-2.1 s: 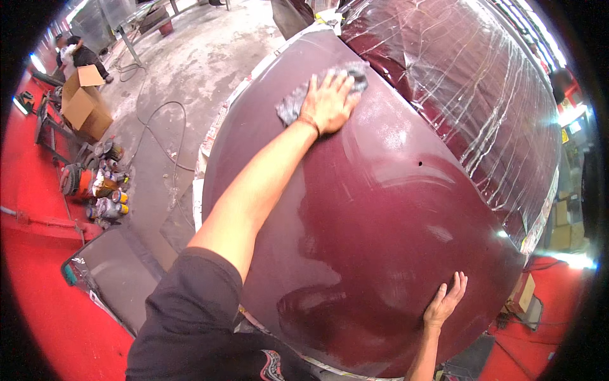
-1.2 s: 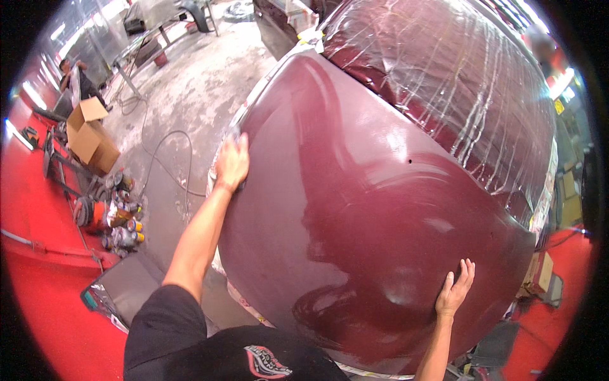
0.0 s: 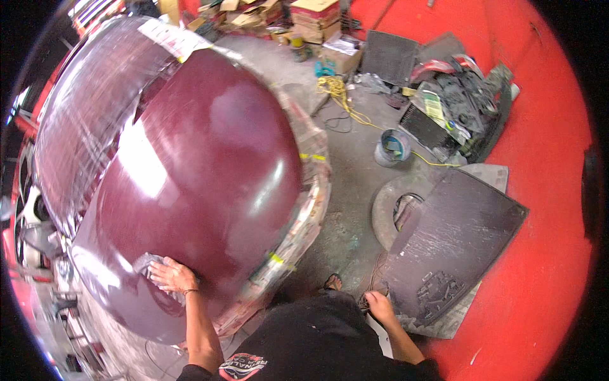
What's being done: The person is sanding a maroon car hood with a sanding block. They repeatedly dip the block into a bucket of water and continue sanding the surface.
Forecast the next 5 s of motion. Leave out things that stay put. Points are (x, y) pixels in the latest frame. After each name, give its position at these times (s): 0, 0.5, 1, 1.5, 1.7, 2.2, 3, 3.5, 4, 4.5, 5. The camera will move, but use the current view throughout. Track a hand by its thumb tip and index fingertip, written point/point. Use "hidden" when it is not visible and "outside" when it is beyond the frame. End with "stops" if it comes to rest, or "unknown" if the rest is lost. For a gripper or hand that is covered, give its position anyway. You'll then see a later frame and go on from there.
grey cloth rag: (160, 274) (233, 157) (229, 107) (228, 114) (223, 114) (231, 106) (210, 83) (208, 74) (229, 94) (263, 136) (289, 212)
blue-grey water bucket: (392, 148) (392, 148) (392, 148) (392, 148) (392, 148) (392, 160) (405, 148) (418, 157) (417, 155) (415, 157) (414, 152)
left hand: (167, 258)/(152, 262) (257, 150)/(239, 136) (248, 102)/(235, 91) (240, 121)/(229, 111) (234, 121)/(222, 114) (243, 117)/(232, 106) (222, 77)/(208, 74) (225, 66)/(211, 64) (253, 88)/(237, 83) (286, 138)/(279, 124) (308, 217)/(307, 199)
right hand: (366, 294)/(367, 293) (345, 237)/(344, 233) (390, 206)/(389, 205) (398, 149)/(397, 149) (398, 146)/(397, 143) (400, 154)/(402, 154) (413, 148)/(417, 150) (431, 156)/(433, 159) (429, 158)/(431, 163) (427, 165)/(431, 166) (425, 148)/(426, 148)

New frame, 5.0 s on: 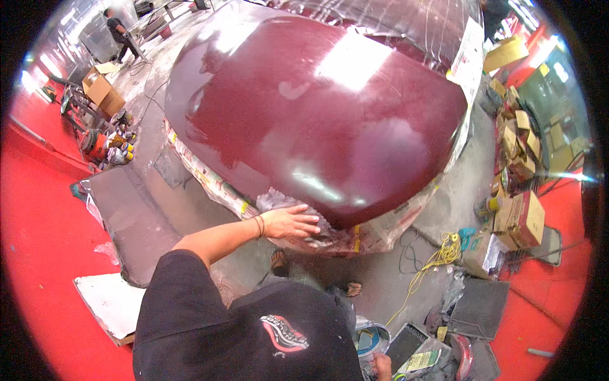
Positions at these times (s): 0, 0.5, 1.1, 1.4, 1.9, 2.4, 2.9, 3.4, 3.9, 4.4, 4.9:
grey cloth rag: (295, 217) (244, 274) (207, 315) (213, 289) (233, 289) (235, 281) (227, 249) (215, 250) (199, 251) (179, 252) (158, 208)
blue-grey water bucket: (370, 341) (348, 303) (290, 281) (257, 268) (217, 248) (211, 241) stops
yellow sanding block wrapped in grey sandpaper: hidden hidden hidden hidden hidden hidden hidden hidden (194, 234) (173, 229) (142, 204)
left hand: (290, 237)/(309, 235) (206, 253)/(196, 251) (212, 315)/(205, 316) (210, 291)/(211, 288) (230, 293)/(230, 287) (234, 278)/(236, 277) (231, 254)/(224, 244) (237, 254)/(240, 249) (212, 253)/(217, 250) (170, 246)/(184, 237) (139, 204)/(149, 197)
right hand: (372, 353)/(374, 354) (340, 311)/(342, 312) (288, 289)/(292, 290) (262, 274)/(265, 277) (228, 251)/(230, 253) (254, 234)/(255, 234) (247, 257)/(246, 246) (247, 248)/(249, 249) (198, 233)/(195, 232) (178, 226)/(178, 225) (160, 201)/(169, 192)

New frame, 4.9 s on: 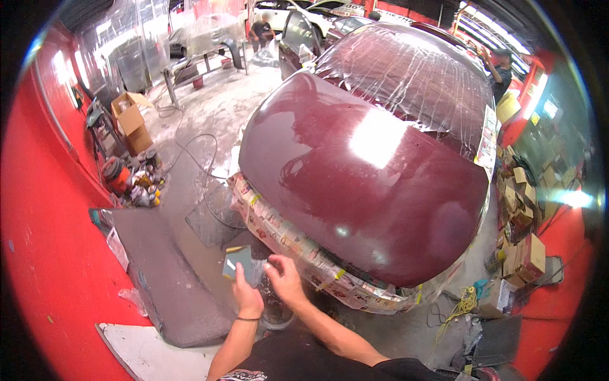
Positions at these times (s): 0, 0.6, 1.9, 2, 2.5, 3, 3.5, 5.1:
grey cloth rag: (260, 271) (394, 197) (407, 203) (416, 206) (370, 154) (425, 189) (419, 192) (425, 200)
yellow sanding block wrapped in grey sandpaper: (238, 264) (345, 171) (342, 142) (370, 177) (344, 165) (334, 144) (383, 145) (367, 119)
left hand: (236, 264)/(245, 258) (342, 179)/(341, 158) (351, 153)/(347, 139) (373, 195)/(376, 179) (355, 183)/(352, 165) (342, 152)/(337, 138) (392, 152)/(389, 138) (367, 117)/(364, 110)
right hand: (266, 264)/(271, 256) (403, 179)/(401, 177) (398, 206)/(409, 191) (410, 208)/(419, 193) (358, 153)/(364, 154) (419, 187)/(428, 180) (413, 190)/(425, 184) (419, 198)/(431, 190)

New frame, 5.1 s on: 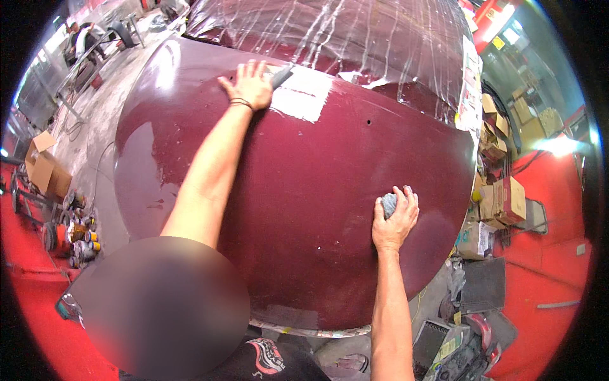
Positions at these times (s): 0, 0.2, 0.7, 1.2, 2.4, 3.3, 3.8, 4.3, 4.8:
yellow sanding block wrapped in grey sandpaper: (276, 77) (295, 74) (322, 114) (343, 109) (341, 103) (352, 108) (324, 90) (318, 201) (309, 204)
left hand: (275, 76)/(268, 64) (294, 71)/(294, 61) (335, 131)/(333, 106) (357, 125)/(354, 101) (346, 109)/(349, 90) (355, 114)/(353, 97) (334, 92)/(323, 75) (325, 218)/(333, 190) (311, 230)/(316, 200)

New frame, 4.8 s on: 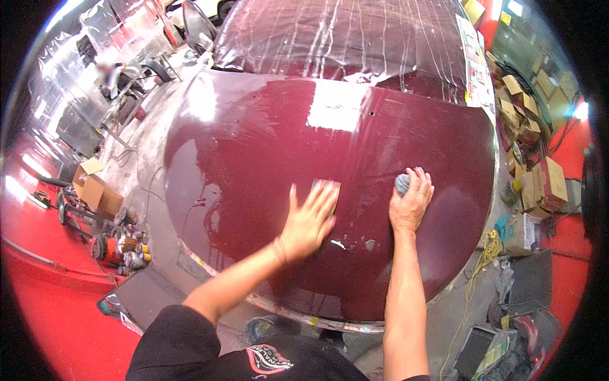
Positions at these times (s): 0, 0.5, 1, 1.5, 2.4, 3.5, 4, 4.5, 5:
grey cloth rag: (403, 184) (366, 134) (406, 159) (411, 173) (426, 182) (418, 175) (407, 170) (404, 167) (407, 162)
yellow sanding block wrapped in grey sandpaper: (325, 195) (311, 196) (270, 152) (250, 110) (268, 89) (263, 91) (254, 135) (268, 208) (288, 269)
left hand: (330, 219)/(332, 191) (327, 218)/(319, 191) (291, 164)/(280, 142) (266, 115)/(256, 101) (274, 88)/(268, 78) (280, 89)/(272, 79) (277, 137)/(264, 124) (286, 210)/(265, 194) (304, 268)/(279, 256)
right hand: (398, 184)/(411, 169) (364, 123)/(361, 132) (396, 160)/(412, 144) (402, 173)/(418, 159) (414, 181)/(429, 166) (408, 175)/(423, 161) (400, 170)/(416, 156) (394, 167)/(408, 153) (397, 163)/(410, 148)

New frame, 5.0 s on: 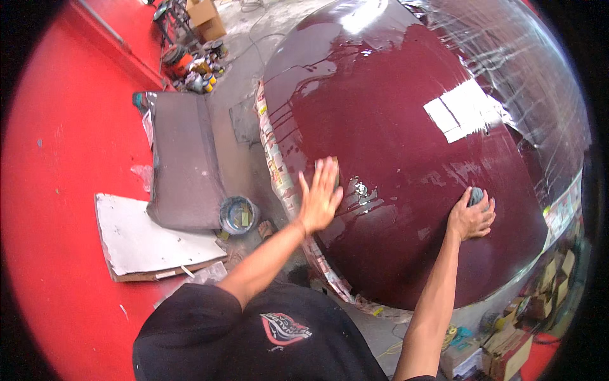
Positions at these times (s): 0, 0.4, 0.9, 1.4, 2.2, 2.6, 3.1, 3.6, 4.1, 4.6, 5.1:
grey cloth rag: (476, 197) (484, 200) (487, 200) (485, 197) (480, 202) (476, 193) (475, 195) (473, 199) (473, 200) (476, 213) (474, 209)
yellow sanding block wrapped in grey sandpaper: (328, 174) (315, 171) (294, 144) (278, 127) (328, 191) (394, 158) (372, 171) (341, 126) (349, 155) (373, 91) (423, 75)
left hand: (340, 186)/(332, 159) (331, 179)/(317, 156) (308, 147)/(292, 132) (294, 127)/(280, 116) (330, 213)/(335, 188) (401, 188)/(407, 160) (374, 197)/(381, 170) (348, 141)/(346, 115) (355, 171)/(357, 143) (376, 113)/(383, 90) (430, 95)/(436, 77)
right hand: (469, 189)/(486, 191) (477, 192)/(493, 195) (480, 190)/(494, 194) (479, 190)/(493, 193) (472, 192)/(489, 195) (468, 187)/(486, 190) (467, 187)/(486, 190) (467, 191)/(484, 193) (467, 192)/(484, 195) (471, 204)/(486, 205) (468, 201)/(485, 202)

